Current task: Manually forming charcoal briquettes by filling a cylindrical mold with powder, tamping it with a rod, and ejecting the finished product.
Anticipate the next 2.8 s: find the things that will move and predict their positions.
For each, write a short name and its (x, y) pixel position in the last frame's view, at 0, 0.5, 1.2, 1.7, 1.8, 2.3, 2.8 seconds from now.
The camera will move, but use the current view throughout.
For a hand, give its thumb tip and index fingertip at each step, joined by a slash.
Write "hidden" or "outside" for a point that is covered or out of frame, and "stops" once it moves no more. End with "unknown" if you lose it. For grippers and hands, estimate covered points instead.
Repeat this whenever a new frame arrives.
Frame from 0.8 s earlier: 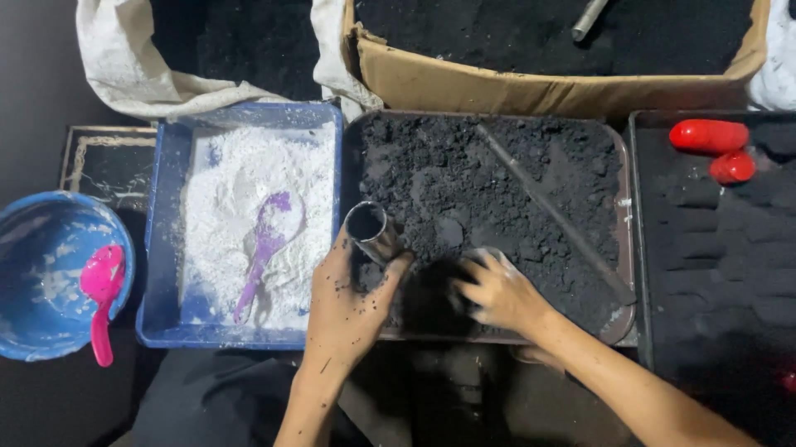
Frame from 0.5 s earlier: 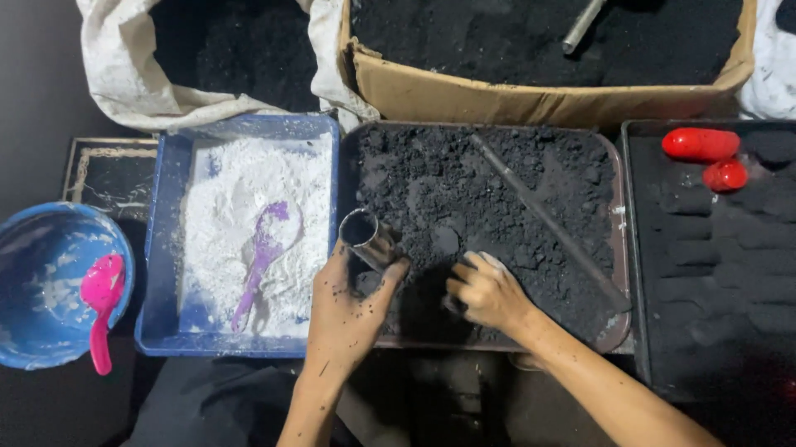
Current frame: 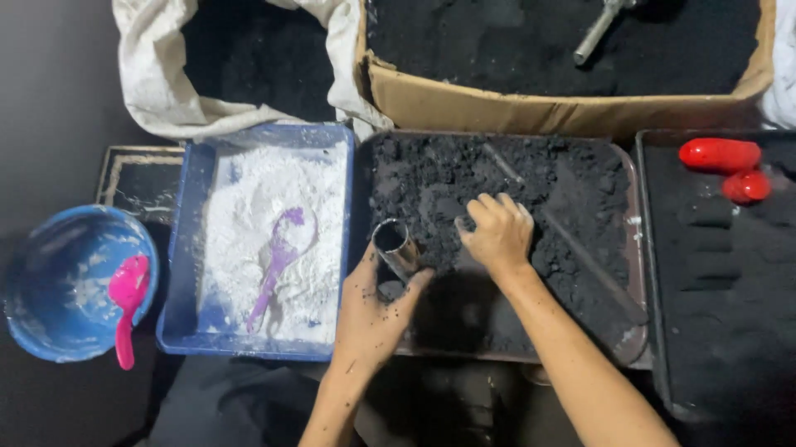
metal cylindrical mold: (398, 248) (392, 246) (386, 246) (384, 247) (384, 246) (390, 252) (420, 256)
left hand: (432, 270)/(413, 248) (421, 271)/(412, 254) (418, 267)/(409, 246) (417, 271)/(411, 244) (422, 269)/(415, 247) (422, 266)/(406, 248) (441, 279)/(431, 240)
right hand: (459, 222)/(475, 219) (492, 258)/(497, 246) (453, 283)/(447, 266) (479, 271)/(495, 255) (477, 269)/(491, 271) (467, 239)/(477, 238) (511, 232)/(504, 203)

